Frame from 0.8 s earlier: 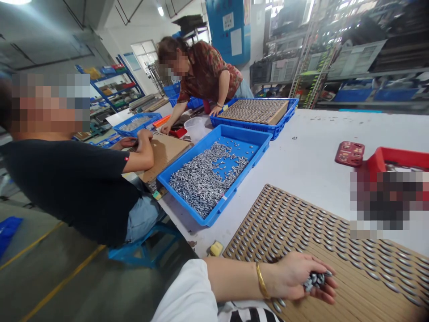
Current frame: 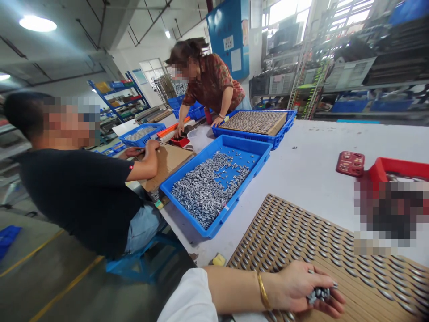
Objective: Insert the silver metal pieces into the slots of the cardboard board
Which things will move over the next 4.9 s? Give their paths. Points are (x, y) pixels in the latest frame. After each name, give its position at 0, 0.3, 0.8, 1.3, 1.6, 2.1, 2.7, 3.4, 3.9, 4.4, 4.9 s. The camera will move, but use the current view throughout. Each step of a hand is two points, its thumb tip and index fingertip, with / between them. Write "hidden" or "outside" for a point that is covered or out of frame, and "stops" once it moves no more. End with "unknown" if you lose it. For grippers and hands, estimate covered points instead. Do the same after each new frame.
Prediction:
handful of silver metal pieces: (320, 293) (318, 291) (327, 285) (328, 284) (313, 284) (309, 278) (316, 272) (322, 272) (325, 284) (312, 275) (316, 278)
small silver metal piece: hidden hidden (349, 286) (364, 279) (325, 250) (324, 249) hidden hidden hidden hidden hidden
small silver metal piece: hidden hidden hidden hidden hidden hidden (339, 268) (347, 274) (339, 269) (337, 254) (337, 251)
left hand: (336, 282)/(333, 285) (339, 284)/(332, 281) (353, 280)/(340, 281) (343, 273)/(343, 278) (328, 274)/(324, 272) (327, 270)/(329, 272) (338, 271)/(327, 267) (348, 280)/(338, 277) (341, 272)/(342, 277) (320, 266)/(324, 266) (328, 269)/(329, 267)

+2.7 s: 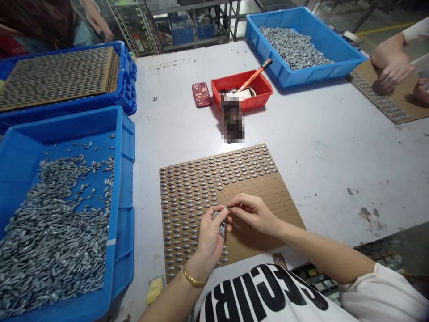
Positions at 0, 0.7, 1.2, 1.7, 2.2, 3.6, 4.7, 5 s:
handful of silver metal pieces: (221, 224) (224, 219) (229, 224) (221, 227) (224, 227) (234, 225) (212, 233) (219, 230)
small silver metal piece: (229, 207) (233, 207) (230, 205) (226, 188) (224, 190) hidden hidden hidden
small silver metal piece: hidden hidden hidden hidden hidden hidden (229, 226) (240, 213)
left hand: (229, 210)/(225, 209) (236, 209)/(232, 209) (231, 206)/(234, 205) (222, 214)/(224, 208) (225, 211)/(226, 206) (233, 209)/(238, 213) (212, 219)/(212, 216) (225, 220)/(224, 215)
right hand: (234, 209)/(229, 209) (236, 208)/(234, 205) (239, 206)/(231, 204) (232, 190)/(228, 192) (234, 198)/(228, 195) (240, 189)/(237, 190) (236, 232)/(231, 229) (246, 214)/(242, 215)

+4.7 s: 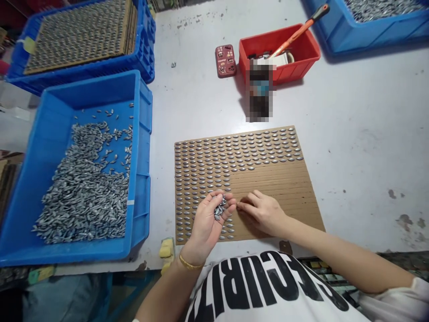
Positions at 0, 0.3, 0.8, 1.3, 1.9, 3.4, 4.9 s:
handful of silver metal pieces: (220, 209) (228, 208) (240, 210) (240, 208) (250, 199) (250, 196) (255, 205)
small silver metal piece: (238, 206) (251, 195) (258, 167) (260, 168) hidden hidden hidden
left hand: (222, 196)/(222, 194) (235, 199)/(234, 195) (244, 198)/(246, 197) (247, 191)/(245, 197) (254, 185)/(255, 187) (263, 188)/(258, 185) (261, 193)/(260, 195)
right hand: (244, 212)/(239, 208) (257, 197)/(252, 197) (265, 172)/(256, 171) (262, 182)/(256, 177) (272, 177)/(268, 176) (269, 192)/(258, 188) (278, 165)/(273, 167)

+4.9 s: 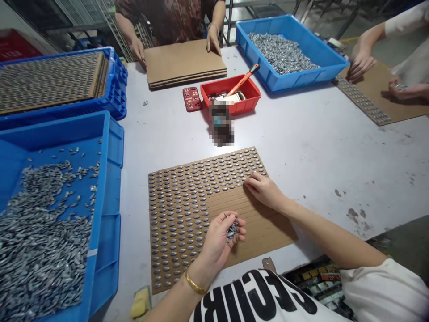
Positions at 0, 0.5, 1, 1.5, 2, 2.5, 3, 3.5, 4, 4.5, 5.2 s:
handful of silver metal pieces: (231, 230) (224, 233) (219, 228) (222, 228) (224, 232) (228, 233) (229, 230) (225, 224) (233, 223) (238, 229) (234, 228)
small silver metal piece: hidden hidden hidden (233, 219) (243, 217) (251, 185) (251, 181) hidden hidden hidden hidden
small silver metal piece: hidden hidden hidden hidden hidden hidden hidden (238, 216) (258, 194) (258, 179) hidden
left hand: (235, 216)/(235, 218) (230, 223)/(230, 220) (228, 219)/(225, 217) (235, 221)/(231, 221) (225, 216)/(231, 216) (229, 216)/(232, 219) (233, 219)/(234, 216) (238, 217)/(234, 216) (236, 207)/(238, 205) (243, 213)/(242, 213) (241, 213)/(239, 218)
right hand: (248, 185)/(244, 188) (229, 146)/(221, 141) (232, 157)/(224, 149) (237, 221)/(234, 221) (250, 222)/(241, 221) (255, 185)/(252, 185) (254, 184)/(250, 184) (242, 220)/(237, 218) (262, 197)/(258, 195) (264, 182)/(258, 184) (247, 217)/(244, 216)

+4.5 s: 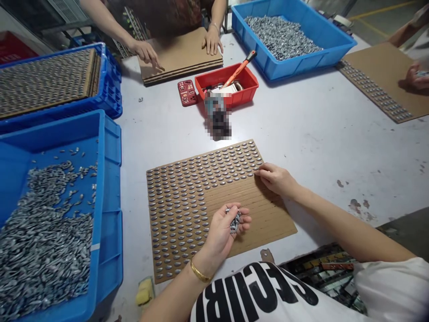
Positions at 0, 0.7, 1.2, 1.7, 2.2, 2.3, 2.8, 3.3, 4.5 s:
handful of silver metal pieces: (235, 222) (230, 221) (238, 220) (233, 222) (226, 224) (225, 226) (217, 235) (197, 233) (195, 231)
small silver metal piece: hidden (239, 208) (243, 203) (262, 170) (259, 171) hidden hidden hidden hidden
left hand: (239, 206)/(239, 206) (237, 206)/(235, 211) (242, 204)/(246, 205) (238, 209)/(240, 204) (234, 211)/(233, 209) (232, 212)/(231, 212) (221, 217)/(225, 214) (196, 220)/(201, 215) (202, 220)/(204, 216)
right hand: (262, 175)/(256, 177) (243, 210)/(241, 209) (252, 207)/(243, 206) (266, 171)/(261, 172) (265, 175)/(258, 173) (256, 190)/(249, 184) (232, 220)/(222, 218) (220, 199)/(217, 200) (210, 217)/(207, 216)

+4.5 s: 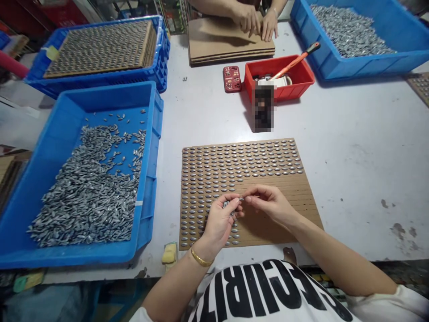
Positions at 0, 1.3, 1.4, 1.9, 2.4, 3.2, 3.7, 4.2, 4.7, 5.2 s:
handful of silver metal pieces: (229, 208) (237, 209) (237, 208) (239, 205) (250, 211) (247, 209) (250, 203) (253, 206) (256, 207) (257, 204)
small silver metal piece: (242, 198) (247, 178) (247, 178) hidden hidden hidden hidden hidden hidden hidden
small silver metal piece: hidden hidden (242, 196) (248, 195) (255, 195) (256, 178) hidden hidden hidden hidden
small silver metal piece: hidden hidden hidden hidden hidden hidden (259, 195) (265, 181) (262, 178) hidden
left hand: (239, 200)/(239, 197) (243, 197)/(244, 194) (243, 197)/(244, 194) (248, 196)/(245, 194) (255, 202)/(259, 195) (254, 198)/(254, 194) (259, 196)/(256, 195) (257, 195)/(260, 194) (259, 200)/(260, 194) (260, 191)/(258, 191)
right hand: (248, 199)/(243, 199) (250, 180)/(247, 182) (249, 180)/(246, 182) (255, 198)/(249, 195) (261, 199)/(256, 198) (261, 180)/(256, 182) (265, 200)/(259, 194) (270, 182)/(267, 183) (270, 182)/(261, 181) (266, 200)/(259, 192)

